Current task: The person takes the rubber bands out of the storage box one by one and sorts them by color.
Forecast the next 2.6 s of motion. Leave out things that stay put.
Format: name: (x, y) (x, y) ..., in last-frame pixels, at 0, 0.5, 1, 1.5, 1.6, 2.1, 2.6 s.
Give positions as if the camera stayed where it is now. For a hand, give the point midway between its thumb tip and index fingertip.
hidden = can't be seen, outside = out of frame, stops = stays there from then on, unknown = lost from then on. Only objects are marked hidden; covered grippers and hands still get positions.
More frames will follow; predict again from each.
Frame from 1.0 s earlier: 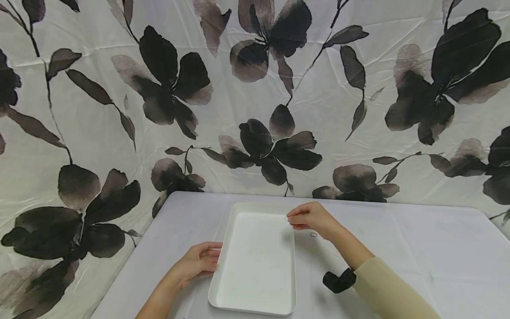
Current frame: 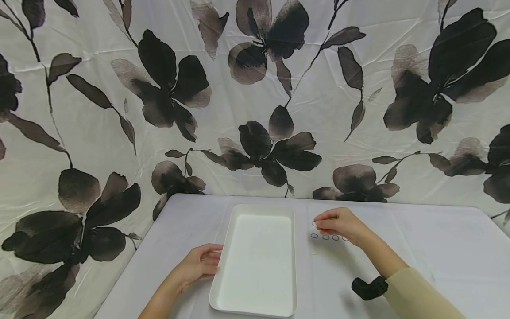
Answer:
small blue rubber band: (314, 223) (325, 225) (335, 227) (345, 231) (347, 231) (356, 237) (356, 237)
right hand: (308, 221) (318, 223) (327, 226) (335, 229) (337, 231) (348, 236) (348, 236)

